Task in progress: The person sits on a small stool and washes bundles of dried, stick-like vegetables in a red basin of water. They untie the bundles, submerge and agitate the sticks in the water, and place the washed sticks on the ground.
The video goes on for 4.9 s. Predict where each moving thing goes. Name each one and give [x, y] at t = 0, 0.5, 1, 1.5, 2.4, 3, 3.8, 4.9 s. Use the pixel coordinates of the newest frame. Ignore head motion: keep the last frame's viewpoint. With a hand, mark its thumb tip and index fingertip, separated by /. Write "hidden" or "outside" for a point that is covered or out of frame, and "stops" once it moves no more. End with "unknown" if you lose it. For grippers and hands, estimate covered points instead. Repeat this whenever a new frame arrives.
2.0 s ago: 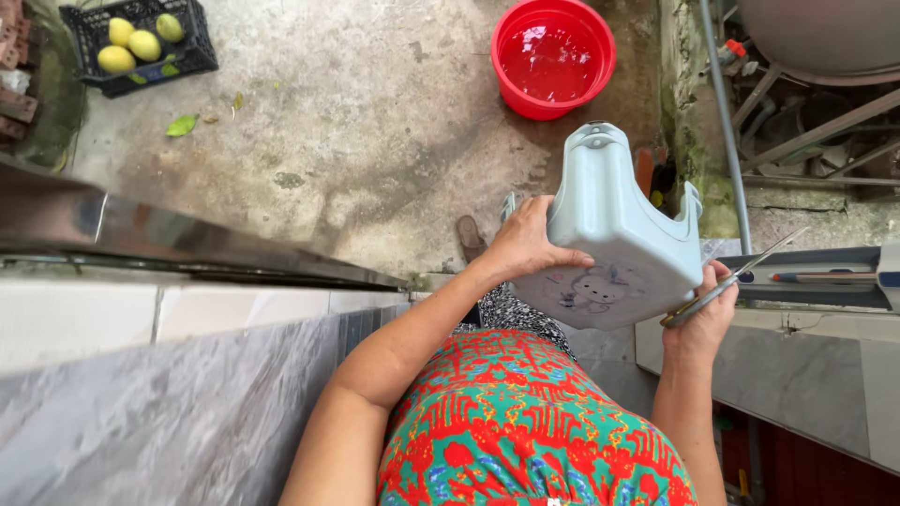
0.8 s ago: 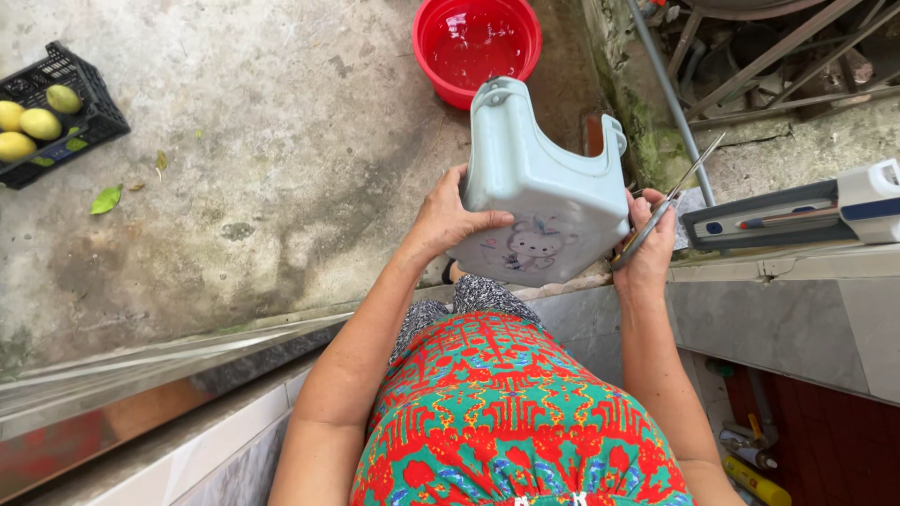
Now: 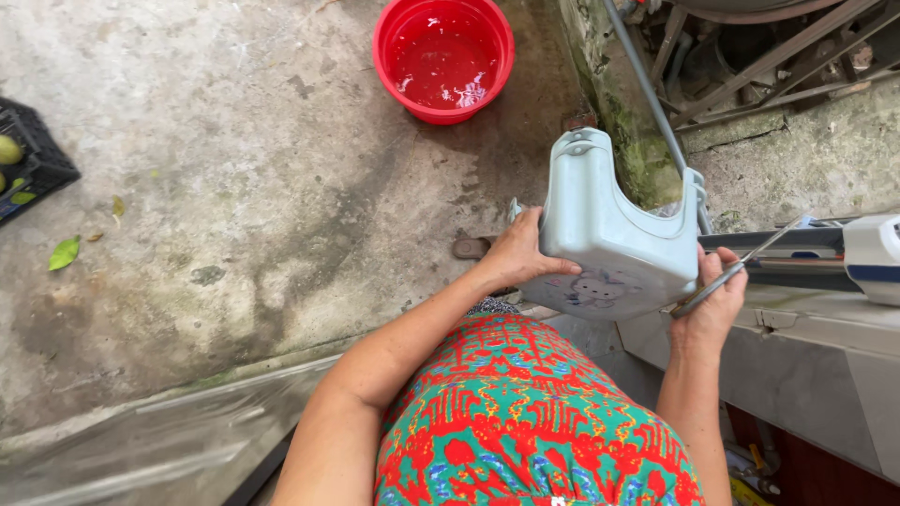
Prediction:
light blue plastic stool: [612, 239] [682, 239] [663, 232] [587, 195] [380, 81] outside outside [226, 17]
metal scissors: [734, 270] [804, 271] [789, 264] [683, 199] [445, 3] outside outside [427, 83]
left hand: [577, 271]/[547, 207] [643, 241]/[621, 180] [634, 234]/[615, 180] [556, 198]/[522, 159] [318, 52]/[287, 32] outside outside [257, 5]/outside
right hand: [712, 251]/[724, 249] [780, 255]/[795, 256] [768, 246]/[781, 246] [672, 177]/[681, 174] outside outside outside [425, 67]/[434, 85]

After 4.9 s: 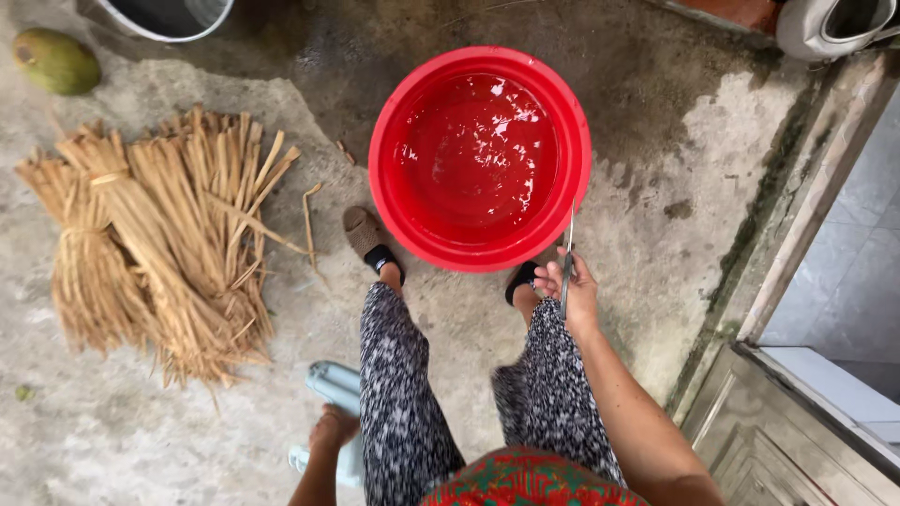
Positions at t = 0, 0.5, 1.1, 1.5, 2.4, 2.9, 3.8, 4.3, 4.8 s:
light blue plastic stool: [335, 415] [446, 363] [401, 336] stops
metal scissors: [568, 261] [564, 203] [582, 154] [607, 162] [628, 192] [608, 174] [586, 182] [562, 181] [585, 179]
thick bundle of dried stalks: [152, 246] [152, 246] [152, 246] [152, 246] [160, 239] [129, 301] [154, 343] [154, 343] [140, 317]
fan-shaped tied bundle of dried stalks: [197, 211] [197, 211] [197, 211] [197, 211] [197, 211] [197, 211] [194, 262] [197, 277] [176, 283]
left hand: [372, 416]/[323, 410] [410, 377]/[384, 373] [398, 329]/[387, 326] [381, 283]/[375, 280] [199, 251]/[151, 281] [143, 322]/[123, 314] [226, 277]/[184, 289] [230, 270]/[207, 277] [186, 282]/[157, 300]
right hand: [549, 258]/[556, 241] [547, 206]/[556, 188] [561, 162]/[567, 140] [592, 168]/[595, 151] [616, 183]/[622, 169] [596, 171]/[602, 153] [569, 178]/[575, 168] [546, 177]/[551, 167] [570, 173]/[576, 165]

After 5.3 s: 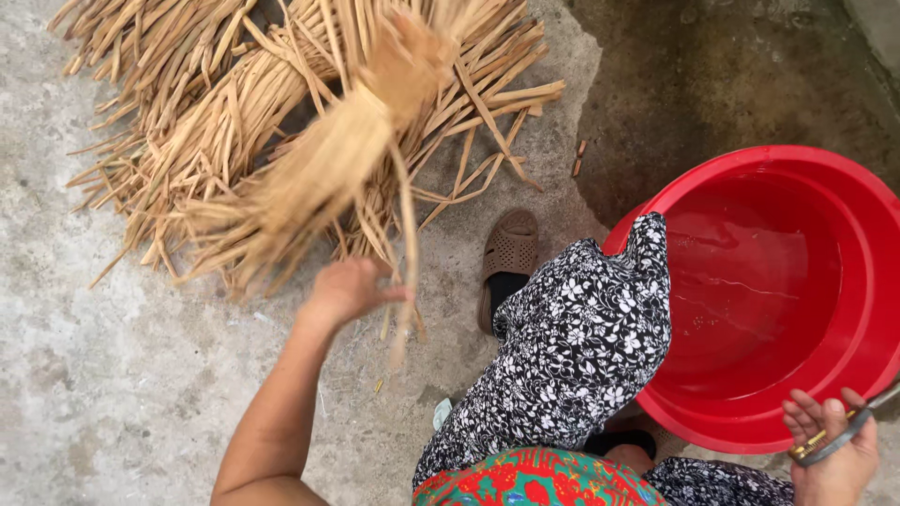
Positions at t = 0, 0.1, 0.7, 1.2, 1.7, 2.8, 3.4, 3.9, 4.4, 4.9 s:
metal scissors: [848, 426] [841, 416] [875, 477] outside hidden hidden hidden hidden hidden hidden
thick bundle of dried stalks: [337, 155] [369, 181] [430, 205] [712, 174] outside outside outside outside outside outside
single dried binding stalk: hidden [411, 140] [509, 171] [807, 123] outside outside outside outside outside outside
left hand: [397, 260]/[376, 250] [374, 211]/[340, 187] [443, 204]/[433, 150] [578, 104]/[638, 3] [808, 102]/[877, 57] outside outside outside [888, 435]/outside [860, 392]/[898, 336]
right hand: [833, 400]/[839, 392] [823, 392]/[828, 386] [876, 440]/[871, 425] outside [793, 504]/[782, 489] outside outside outside outside outside

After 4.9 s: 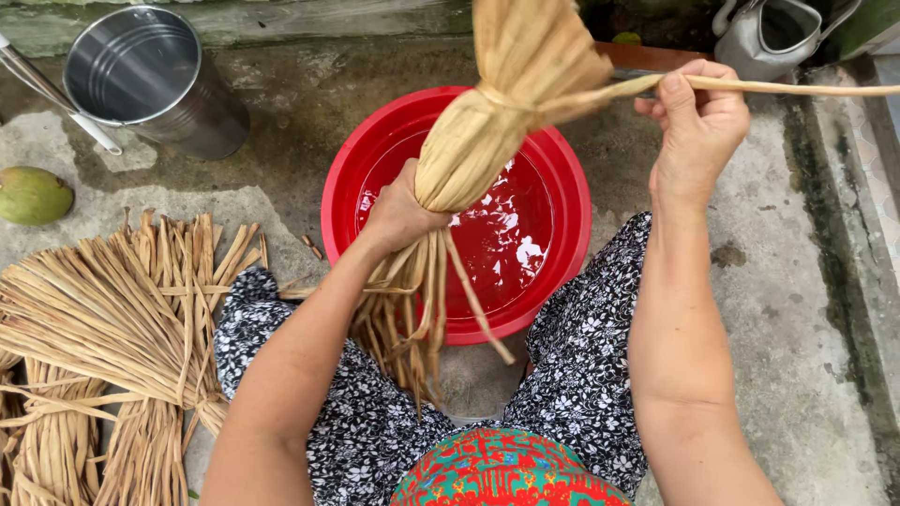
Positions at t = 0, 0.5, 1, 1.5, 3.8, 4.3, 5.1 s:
thick bundle of dried stalks: [457, 162] [458, 166] [457, 171] [452, 170] [156, 219] [163, 225] [172, 232]
single dried binding stalk: [689, 83] [665, 107] [616, 149] [574, 181] [691, 149] [640, 152] [547, 158]
left hand: [456, 221]/[439, 175] [450, 223]/[431, 176] [449, 229]/[435, 177] [450, 227]/[432, 177] [184, 222]/[142, 175] unknown
right hand: [655, 77]/[661, 82] [624, 113]/[630, 97] [592, 163]/[598, 124] [547, 145]/[536, 151] [772, 147]/[760, 151] unknown

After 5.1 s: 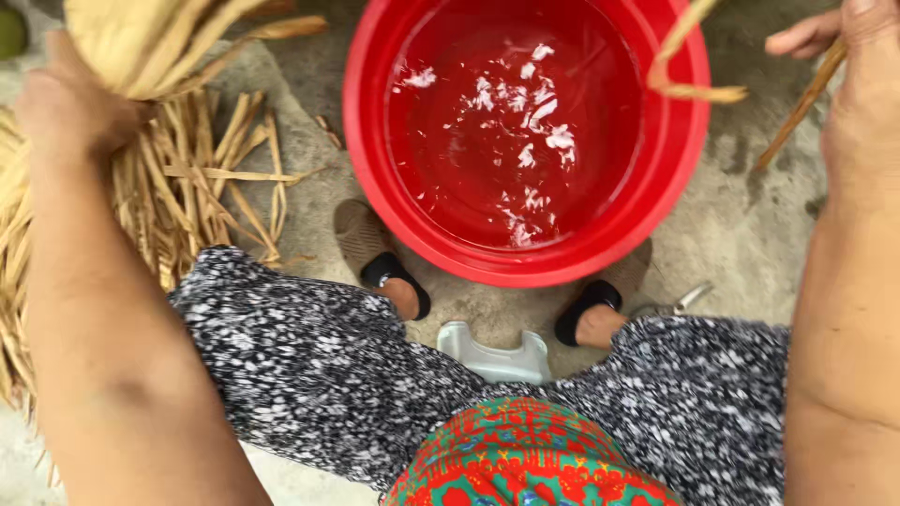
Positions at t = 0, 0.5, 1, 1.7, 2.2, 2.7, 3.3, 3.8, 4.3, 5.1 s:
thick bundle of dried stalks: [120, 70] [217, 119] [263, 166] [243, 133] [205, 106] [214, 184] [218, 182] [178, 166] stops
single dried binding stalk: [696, 14] [541, 96] [531, 102] outside [674, 89] stops
small bunch of dried stalks: hidden hidden hidden hidden hidden hidden [272, 107] [168, 35] [409, 2] [524, 88]
left hand: [149, 103]/[67, 50] [242, 122]/[212, 90] [290, 177]/[265, 132] [270, 156]/[239, 112] [239, 133]/[200, 77] [287, 180]/[243, 105] [294, 135]/[270, 112] [173, 53]/[156, 43] [458, 66]/[483, 38] [499, 146]/[489, 147]
right hand: [848, 17]/[819, 19] [560, 144]/[556, 122] [562, 199]/[569, 198] outside [719, 218]/[730, 207] [620, 136]/[637, 112] [534, 148]/[532, 134] [447, 151]/[443, 133] [439, 107]/[444, 76] [497, 110]/[480, 124]

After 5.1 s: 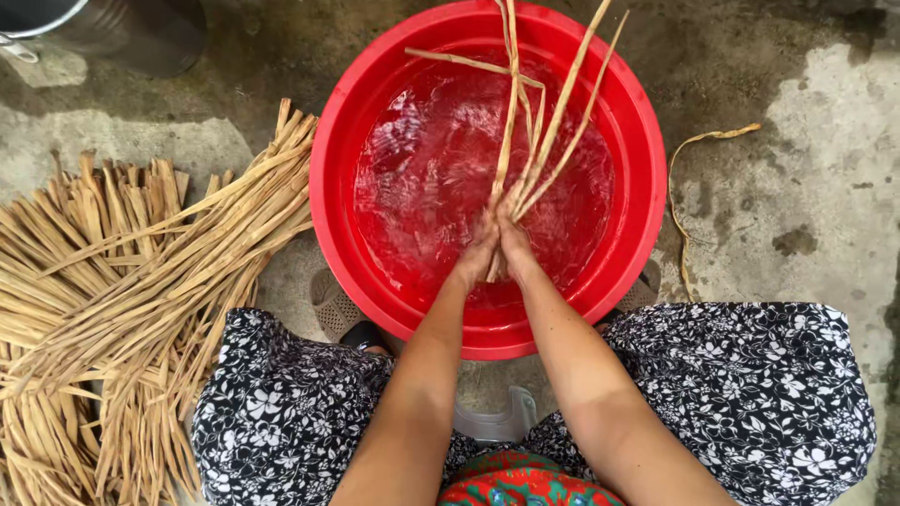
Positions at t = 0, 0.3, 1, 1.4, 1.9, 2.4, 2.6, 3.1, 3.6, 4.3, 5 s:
small bunch of dried stalks: [520, 162] [511, 175] [511, 239] [445, 126] [462, 155] [463, 157] [464, 150] [452, 196] [450, 198] [447, 203] [465, 176]
left hand: [499, 217]/[488, 213] [504, 243]/[500, 270] [433, 338]/[445, 318] [421, 227]/[414, 220] [489, 251]/[486, 248] [479, 217]/[474, 198] [463, 207]/[461, 184] [457, 219]/[465, 213] [469, 228]/[468, 218] [475, 271]/[473, 269] [440, 217]/[435, 219]
right hand: [497, 190]/[479, 199] [482, 210]/[474, 225] [609, 141]/[572, 148] [497, 203]/[509, 196] [447, 231]/[445, 229] [468, 215]/[458, 215] [464, 204]/[460, 190] [458, 224]/[442, 230] [480, 235]/[469, 235] [458, 266]/[461, 265] [491, 234]/[489, 227]

